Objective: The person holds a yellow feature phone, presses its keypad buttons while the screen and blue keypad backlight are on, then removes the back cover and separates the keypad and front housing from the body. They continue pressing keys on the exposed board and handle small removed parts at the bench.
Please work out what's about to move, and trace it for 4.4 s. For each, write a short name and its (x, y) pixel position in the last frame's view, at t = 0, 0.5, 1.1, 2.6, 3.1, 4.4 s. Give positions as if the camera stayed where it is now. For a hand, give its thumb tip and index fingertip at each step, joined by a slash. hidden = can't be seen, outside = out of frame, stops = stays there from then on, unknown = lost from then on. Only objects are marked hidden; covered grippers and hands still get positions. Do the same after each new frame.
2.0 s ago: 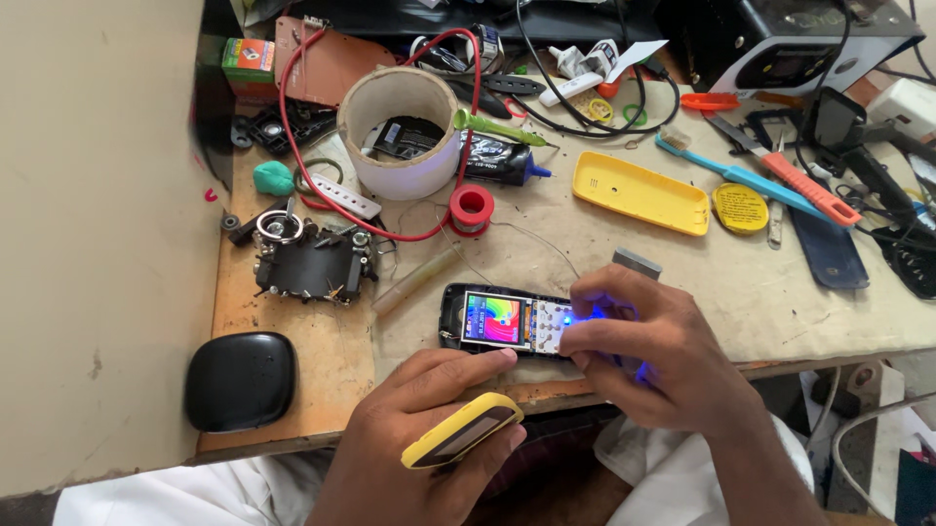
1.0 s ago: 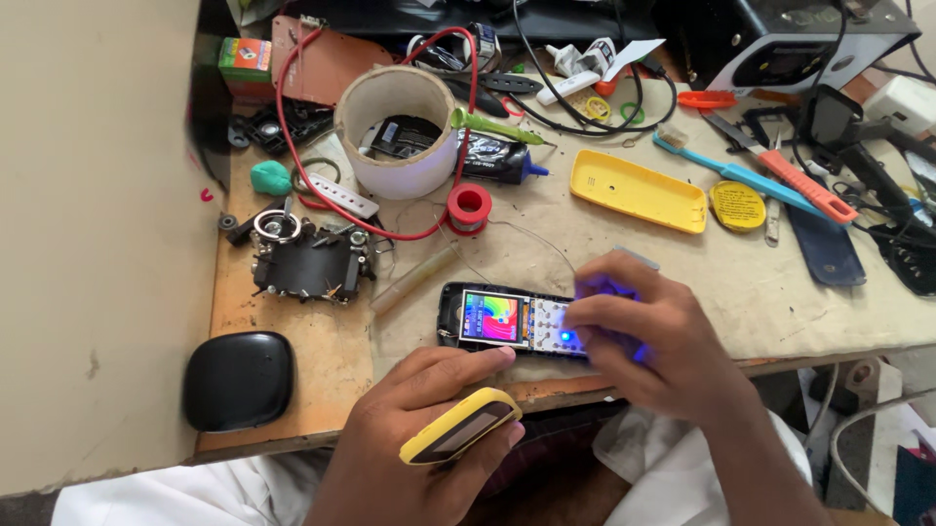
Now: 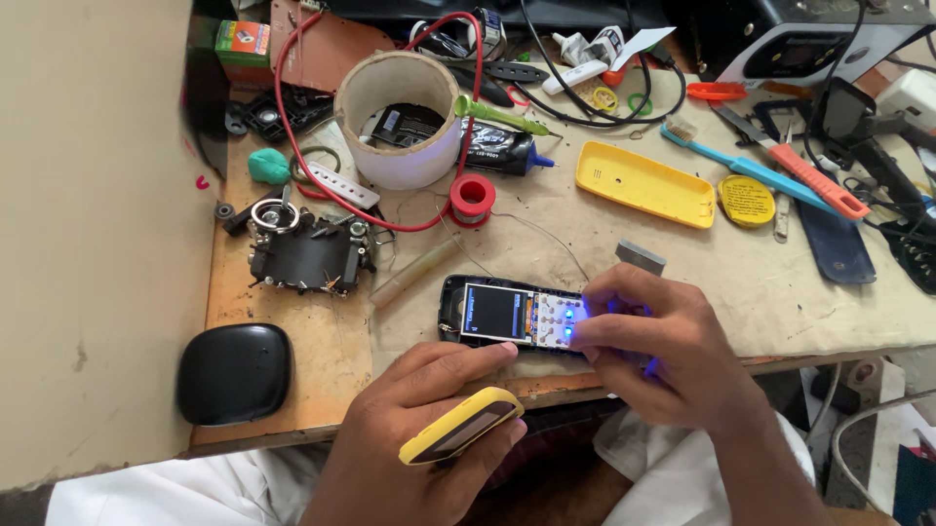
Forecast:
right hand: (598, 352)/(575, 334) (605, 338)/(587, 319) (595, 338)/(575, 317) (626, 303)/(608, 291) (609, 325)/(596, 298) (608, 324)/(593, 299)

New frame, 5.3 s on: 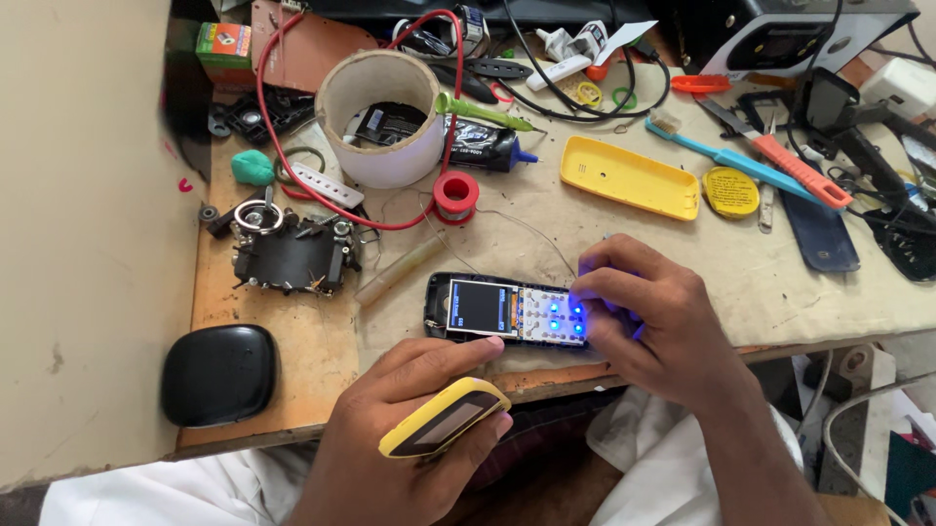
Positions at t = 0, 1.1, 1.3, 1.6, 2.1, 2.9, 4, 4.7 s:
left hand: (502, 428)/(494, 399) (502, 431)/(492, 404) (501, 427)/(493, 403) (503, 431)/(494, 402) (498, 434)/(492, 402) (495, 428)/(496, 373) (499, 425)/(490, 395) (499, 419)/(488, 393)
right hand: (594, 318)/(581, 295) (595, 315)/(580, 294) (596, 317)/(581, 293) (595, 319)/(580, 294) (595, 316)/(579, 294) (549, 336)/(548, 294) (561, 327)/(549, 295) (574, 321)/(554, 296)

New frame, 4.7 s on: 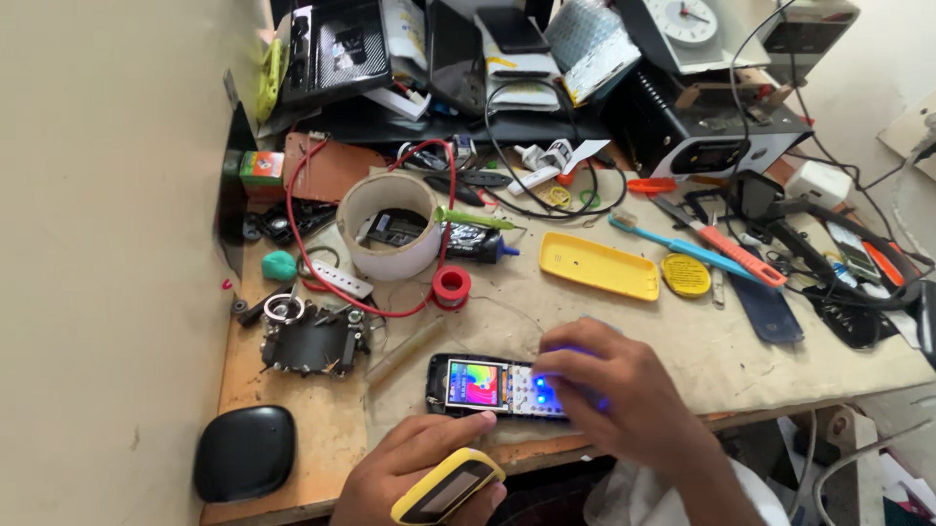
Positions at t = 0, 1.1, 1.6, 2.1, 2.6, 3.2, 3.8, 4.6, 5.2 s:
yellow phone front housing with keypad: (448, 488) (530, 519) (543, 525) (631, 330) (621, 328) stops
small black strip: hidden (588, 418) (588, 418) (588, 418) (585, 415) (551, 478) (521, 501) hidden hidden
left hand: (498, 491)/(487, 464) outside/(542, 501) outside/(549, 485) (459, 450)/(445, 413) (458, 449)/(449, 422) (525, 490)/(507, 457) (510, 518)/(508, 495) (415, 503)/(407, 480) (429, 415)/(445, 418)
right hand: (562, 393)/(542, 370) outside/(601, 482) outside/(593, 507) (696, 376)/(697, 351) (582, 425)/(584, 405) (569, 478)/(564, 472) (533, 503)/(532, 494) (586, 461)/(594, 461) (695, 309)/(715, 285)

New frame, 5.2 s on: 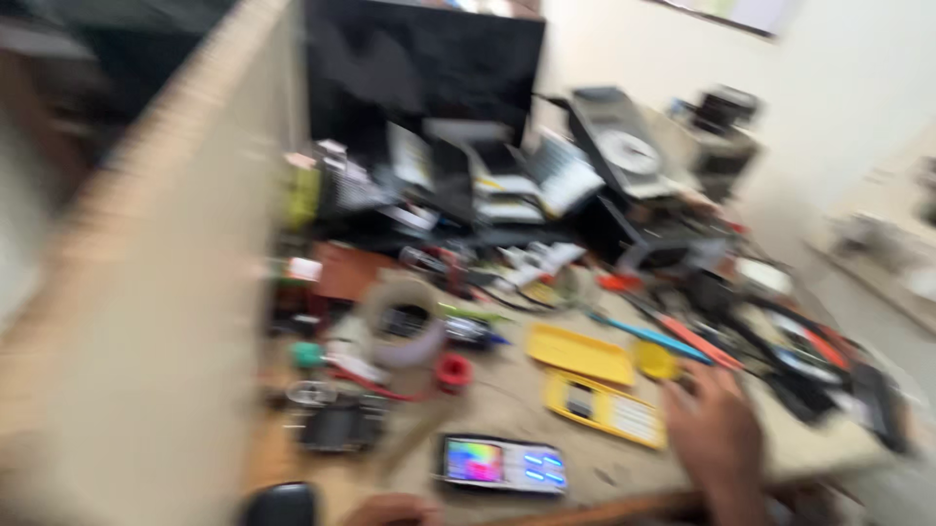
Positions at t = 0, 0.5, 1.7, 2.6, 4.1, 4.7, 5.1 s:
left hand: (429, 501)/(444, 505) (441, 505)/(441, 494) outside outside unknown
right hand: (671, 390)/(686, 367) (672, 372)/(686, 355) outside outside (687, 359)/(687, 330) (764, 519)/(770, 482) outside

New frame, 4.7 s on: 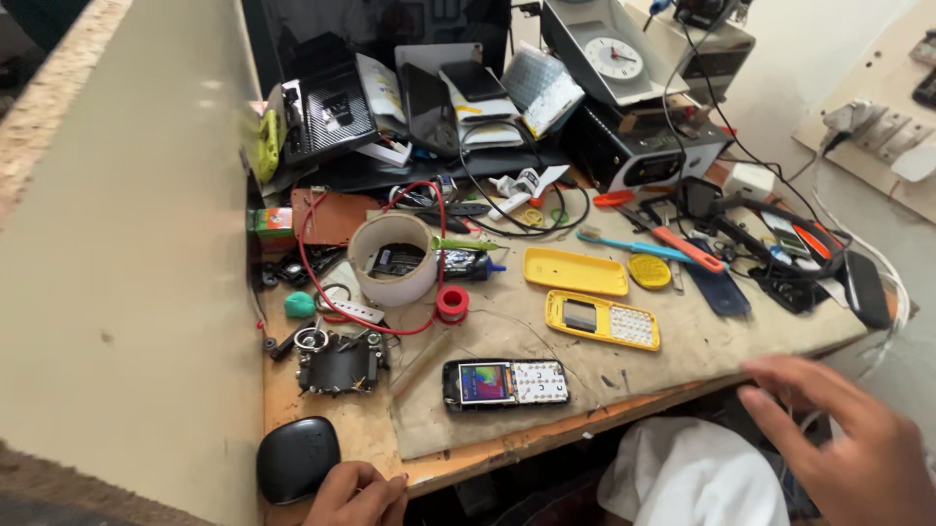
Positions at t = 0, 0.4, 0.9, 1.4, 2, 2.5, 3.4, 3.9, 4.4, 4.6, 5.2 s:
yellow phone front housing with keypad: (603, 320) (603, 320) (603, 320) (645, 306) (652, 292) stops
flat grey metal blade: hidden hidden hidden (582, 326) (596, 315) (593, 342) (411, 456) (405, 463) (405, 469) (413, 472) (445, 478)
left hand: (403, 487)/(398, 482) (369, 486)/(364, 482) (379, 491)/(379, 483) (398, 484)/(398, 469) (423, 512)/(403, 470) outside/(420, 471) outside/(417, 474) outside/(417, 481) (428, 525)/(425, 488) (423, 516)/(426, 483) outside/(418, 488)
right hand: (759, 402)/(764, 369) outside (616, 417)/(615, 391) (649, 327)/(659, 301) (615, 329)/(618, 310) (593, 355)/(591, 343) (441, 462)/(419, 437) (435, 475)/(417, 450) (444, 485)/(418, 460) (459, 483)/(428, 462) (470, 502)/(446, 478)

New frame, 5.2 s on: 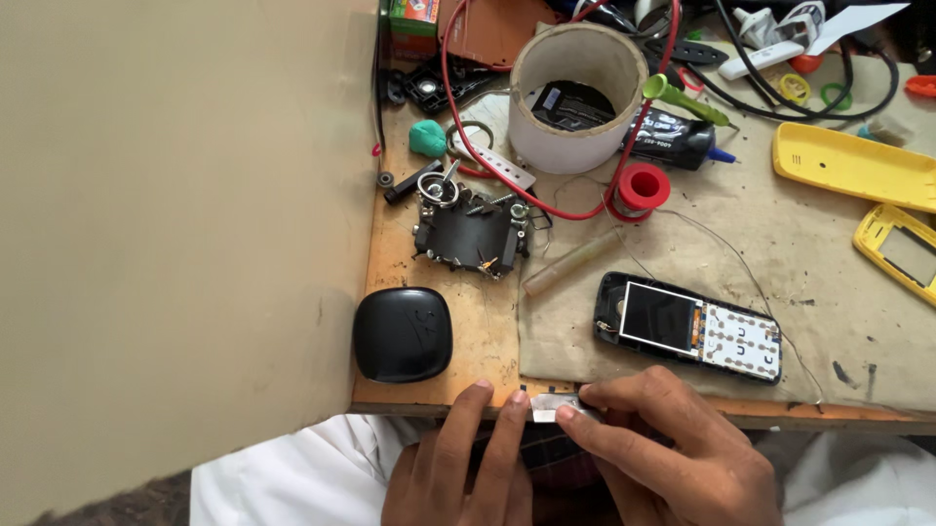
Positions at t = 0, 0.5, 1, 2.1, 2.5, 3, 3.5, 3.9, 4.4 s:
flat grey metal blade: (556, 408) (784, 326) (807, 290) (691, 372) (660, 414) (634, 413) (588, 388) (569, 385) (567, 390)
small black strip: (522, 389) (485, 353) (481, 358) hidden hidden (500, 356) stops
left hand: (510, 448)/(517, 399) (523, 448)/(483, 369) (503, 458)/(470, 372) (463, 425)/(470, 361) (463, 432)/(489, 356) (492, 449)/(480, 377) (528, 440)/(535, 382) (516, 444)/(538, 393) (518, 446)/(534, 401)
right hand: (579, 444)/(562, 413) (775, 352)/(787, 337) (827, 331)/(836, 324) (710, 394)/(721, 371) (678, 426)/(690, 407) (651, 432)/(660, 410) (612, 413)/(614, 385) (596, 408)/(594, 381) (588, 414)/(588, 385)

